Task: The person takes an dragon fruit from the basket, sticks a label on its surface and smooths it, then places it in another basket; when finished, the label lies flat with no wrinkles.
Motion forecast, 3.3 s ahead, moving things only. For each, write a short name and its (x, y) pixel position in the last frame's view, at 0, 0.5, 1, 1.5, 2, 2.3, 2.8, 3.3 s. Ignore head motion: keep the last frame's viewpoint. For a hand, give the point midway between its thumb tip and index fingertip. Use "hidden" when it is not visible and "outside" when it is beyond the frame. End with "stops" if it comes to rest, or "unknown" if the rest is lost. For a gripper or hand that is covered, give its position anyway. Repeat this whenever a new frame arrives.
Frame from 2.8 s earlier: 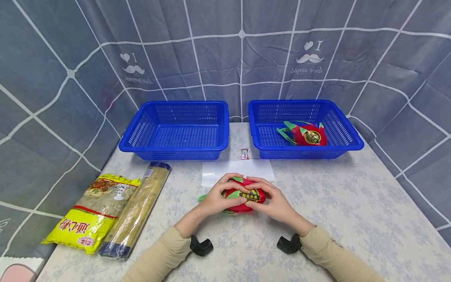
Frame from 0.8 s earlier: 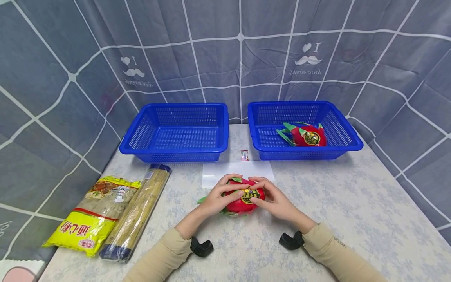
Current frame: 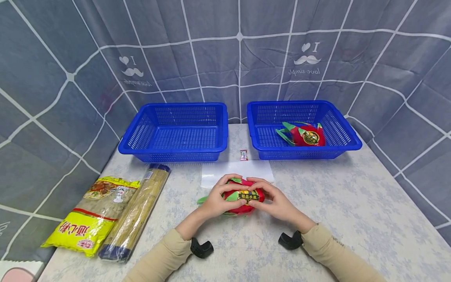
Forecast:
red dragon fruit with round label: (242, 197) (242, 197) (241, 197) (241, 197) (241, 197) (245, 199) (284, 144) (277, 126)
left hand: (244, 196) (241, 190) (238, 194) (237, 195) (238, 198) (239, 193) (227, 152) (253, 147)
right hand: (247, 198) (248, 194) (250, 196) (252, 201) (246, 193) (250, 195) (295, 142) (281, 123)

